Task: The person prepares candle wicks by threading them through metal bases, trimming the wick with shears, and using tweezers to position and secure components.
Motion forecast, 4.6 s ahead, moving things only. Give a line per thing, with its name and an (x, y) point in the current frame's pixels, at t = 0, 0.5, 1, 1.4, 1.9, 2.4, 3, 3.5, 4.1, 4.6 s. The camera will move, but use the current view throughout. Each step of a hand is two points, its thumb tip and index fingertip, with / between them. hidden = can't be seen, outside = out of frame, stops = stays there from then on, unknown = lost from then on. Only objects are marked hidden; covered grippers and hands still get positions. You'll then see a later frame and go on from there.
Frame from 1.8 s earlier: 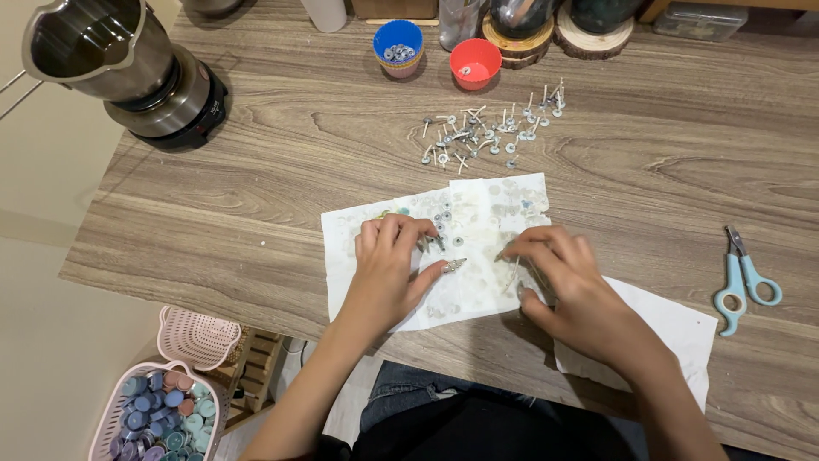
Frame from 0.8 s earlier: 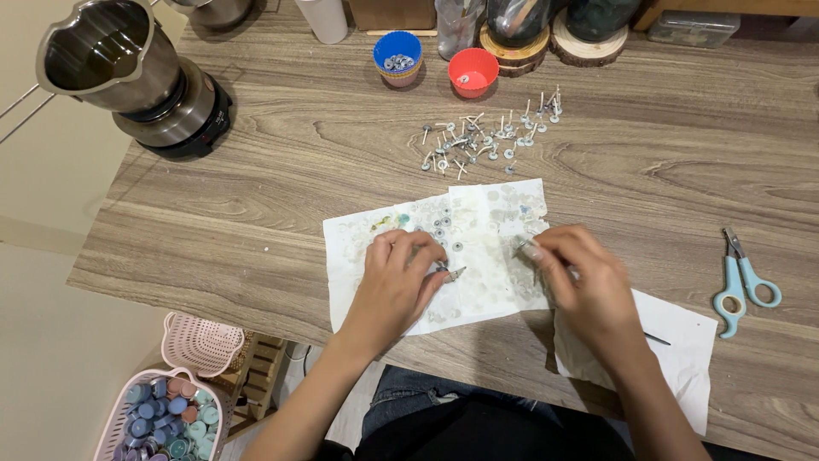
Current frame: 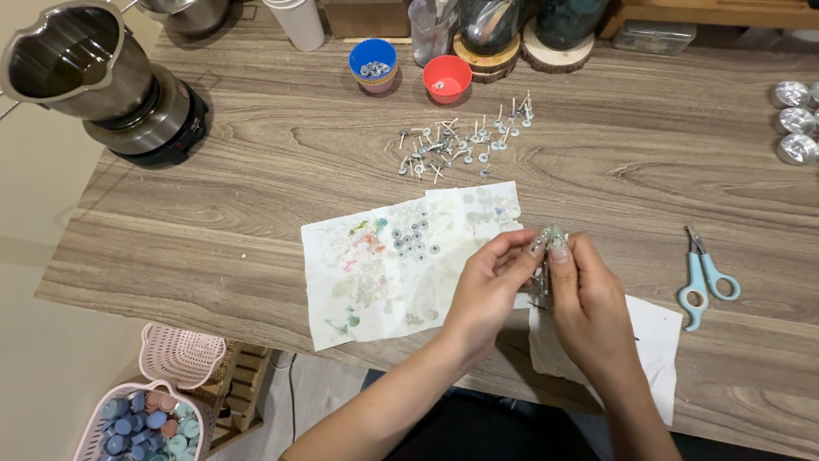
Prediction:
light blue shears: (703, 275) (703, 275) (703, 275) (703, 275) (703, 275) (703, 275) (703, 275) (703, 275) (705, 274) (576, 319)
short white wick piece: hidden hidden (589, 244) (573, 240) (552, 234) (526, 242) (531, 237) (545, 239) (548, 246) (552, 245)
round metal wick base: (539, 243) (541, 244) (493, 215) (496, 207) (497, 222) (514, 236) (526, 230) (556, 249) (533, 232) (542, 231)
left hand: (535, 252)/(542, 235) (534, 254)/(534, 227) (487, 222)/(498, 217) (480, 219)/(489, 195) (484, 221)/(504, 213) (500, 228)/(527, 221) (517, 235)/(529, 222) (547, 257)/(542, 217) (528, 240)/(538, 231) (534, 238)/(539, 228)
right hand: (554, 248)/(553, 268) (558, 254)/(551, 274) (575, 263)/(572, 256) (564, 263)/(550, 250) (559, 251)/(549, 247) (544, 256)/(535, 269) (538, 253)/(535, 263) (574, 251)/(593, 215) (703, 302)/(755, 261) (606, 325)/(560, 306)

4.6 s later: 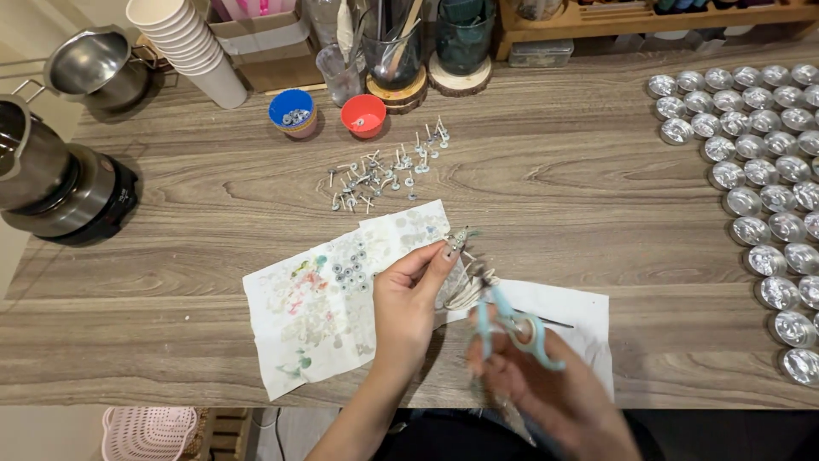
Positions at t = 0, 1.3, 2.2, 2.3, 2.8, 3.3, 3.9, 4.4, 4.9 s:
light blue shears: (504, 320) (575, 242) (587, 234) (580, 238) (570, 234) stops
black tweezers: (540, 319) (540, 319) (540, 319) (540, 319) (497, 320) (565, 294) (472, 235) (294, 294) (314, 284)
short white wick piece: (468, 256) (323, 180) hidden hidden hidden hidden hidden hidden hidden
left hand: (450, 253)/(456, 242) (332, 193)/(315, 172) (403, 295)/(371, 232) (409, 304)/(377, 235) (492, 350)/(485, 278) (442, 297)/(421, 236) (376, 313)/(333, 245) stops
right hand: (527, 321)/(490, 310) (558, 269)/(579, 228) (590, 254)/(607, 216) (584, 263)/(604, 211) (541, 345)/(546, 316) (608, 297)/(623, 301) (512, 244)/(515, 238) (380, 300)/(380, 290) (400, 291)/(397, 282)

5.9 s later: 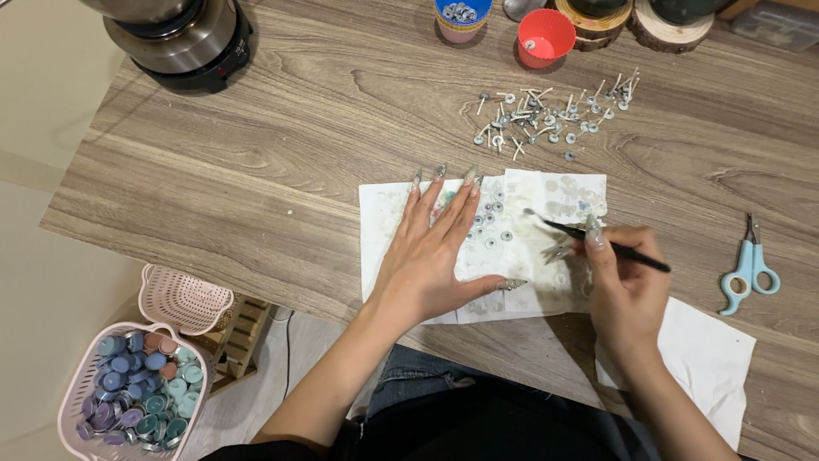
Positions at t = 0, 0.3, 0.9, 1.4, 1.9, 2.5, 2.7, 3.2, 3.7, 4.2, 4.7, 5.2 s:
black tweezers: (596, 239) (566, 253) (521, 261) (529, 253) (536, 256) (565, 221) (569, 223) (575, 243) (547, 240) (547, 237) (574, 253) (531, 233)
round metal wick base: (529, 211) (530, 217) (532, 230) (532, 230) (532, 230) (532, 230) (532, 230) (532, 230) hidden hidden hidden hidden
round metal wick base: hidden hidden hidden hidden hidden hidden hidden hidden hidden (501, 206) (540, 208) (538, 210)
right hand: (593, 236)/(598, 243) (550, 254)/(552, 243) (509, 275)/(515, 255) (524, 261)/(530, 248) (525, 259)/(534, 248) (568, 213)/(561, 227) (568, 216)/(565, 232) (576, 250)/(576, 244) (530, 235)/(537, 232) (539, 239)/(542, 237) (561, 258)/(570, 246) (517, 235)/(529, 228)

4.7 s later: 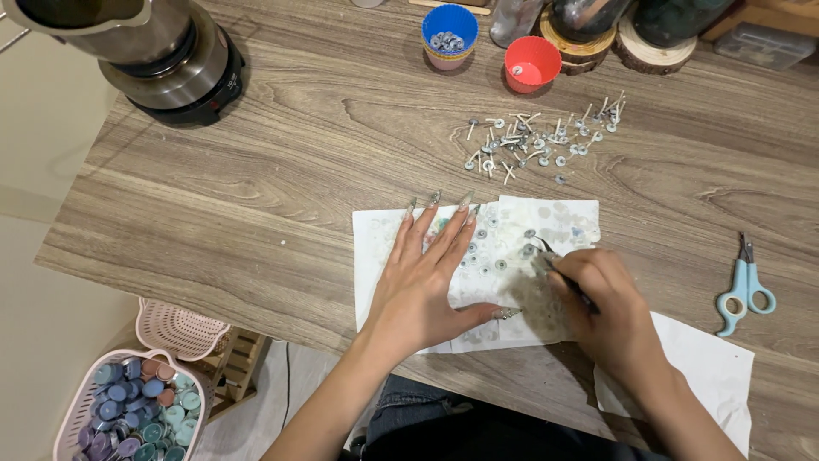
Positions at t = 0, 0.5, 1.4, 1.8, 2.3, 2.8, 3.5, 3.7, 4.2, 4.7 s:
black tweezers: (566, 277) (522, 257) (593, 238) (582, 275) (525, 266) (530, 268) (565, 254) (564, 277) (524, 286) (508, 297)
right hand: (553, 284)/(562, 272) (508, 261)/(520, 253) (595, 233)/(593, 246) (572, 284)/(577, 275) (516, 270)/(523, 259) (519, 270)/(524, 260) (551, 249)/(549, 247) (553, 281)/(561, 272) (516, 292)/(514, 279) (512, 322)/(500, 296)

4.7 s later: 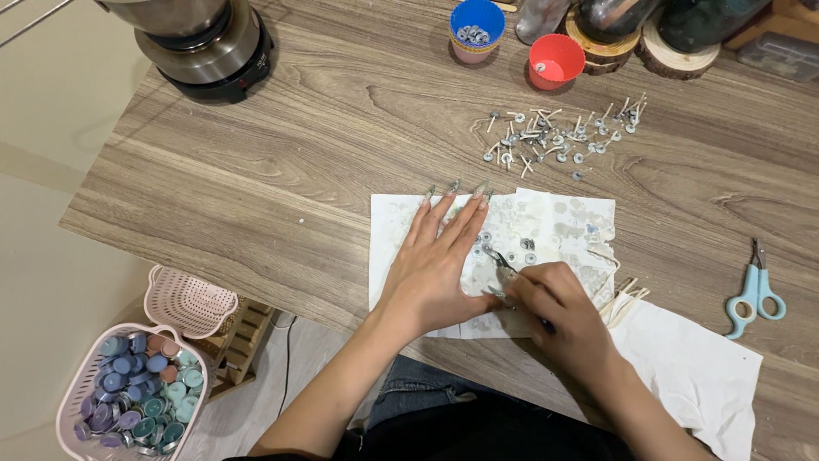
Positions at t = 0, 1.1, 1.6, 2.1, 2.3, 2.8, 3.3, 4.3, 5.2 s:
black tweezers: (518, 286) (535, 279) (549, 259) (574, 245) (582, 243) (554, 245) (551, 239) (542, 233) (531, 222)
left hand: (501, 303)/(479, 202) (509, 312)/(478, 206) (511, 312)/(478, 209) (511, 312)/(478, 210) (511, 312)/(479, 211) (507, 311)/(477, 209) (509, 314)/(480, 211) (507, 300)/(463, 192) (506, 302)/(464, 191)
right hand: (520, 311)/(511, 283) (532, 282)/(535, 274) (542, 260)/(544, 261) (578, 237)/(572, 252) (587, 231)/(582, 246) (552, 243)/(549, 251) (543, 235)/(540, 245) (532, 232)/(534, 240) (533, 214)/(526, 225)

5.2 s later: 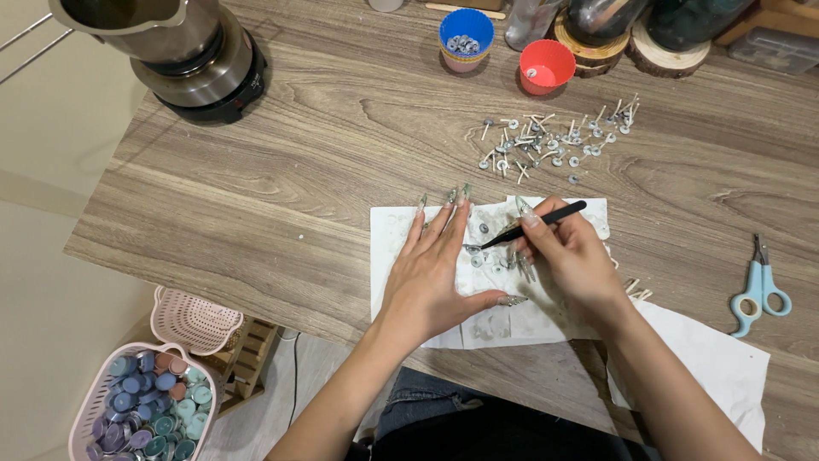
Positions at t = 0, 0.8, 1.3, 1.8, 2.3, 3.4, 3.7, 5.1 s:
black tweezers: (527, 227) (590, 240) (516, 271) (542, 257) (608, 259) (540, 266) (544, 267) (526, 279)
round metal wick base: (473, 250) (473, 250) (473, 250) (483, 241) (534, 247) hidden hidden hidden
right hand: (529, 219)/(523, 230) (583, 237)/(579, 250) (506, 276)/(507, 264) (533, 260)/(534, 260) (598, 263)/(599, 258) (534, 268)/(533, 266) (537, 269)/(535, 271) (524, 284)/(522, 278)

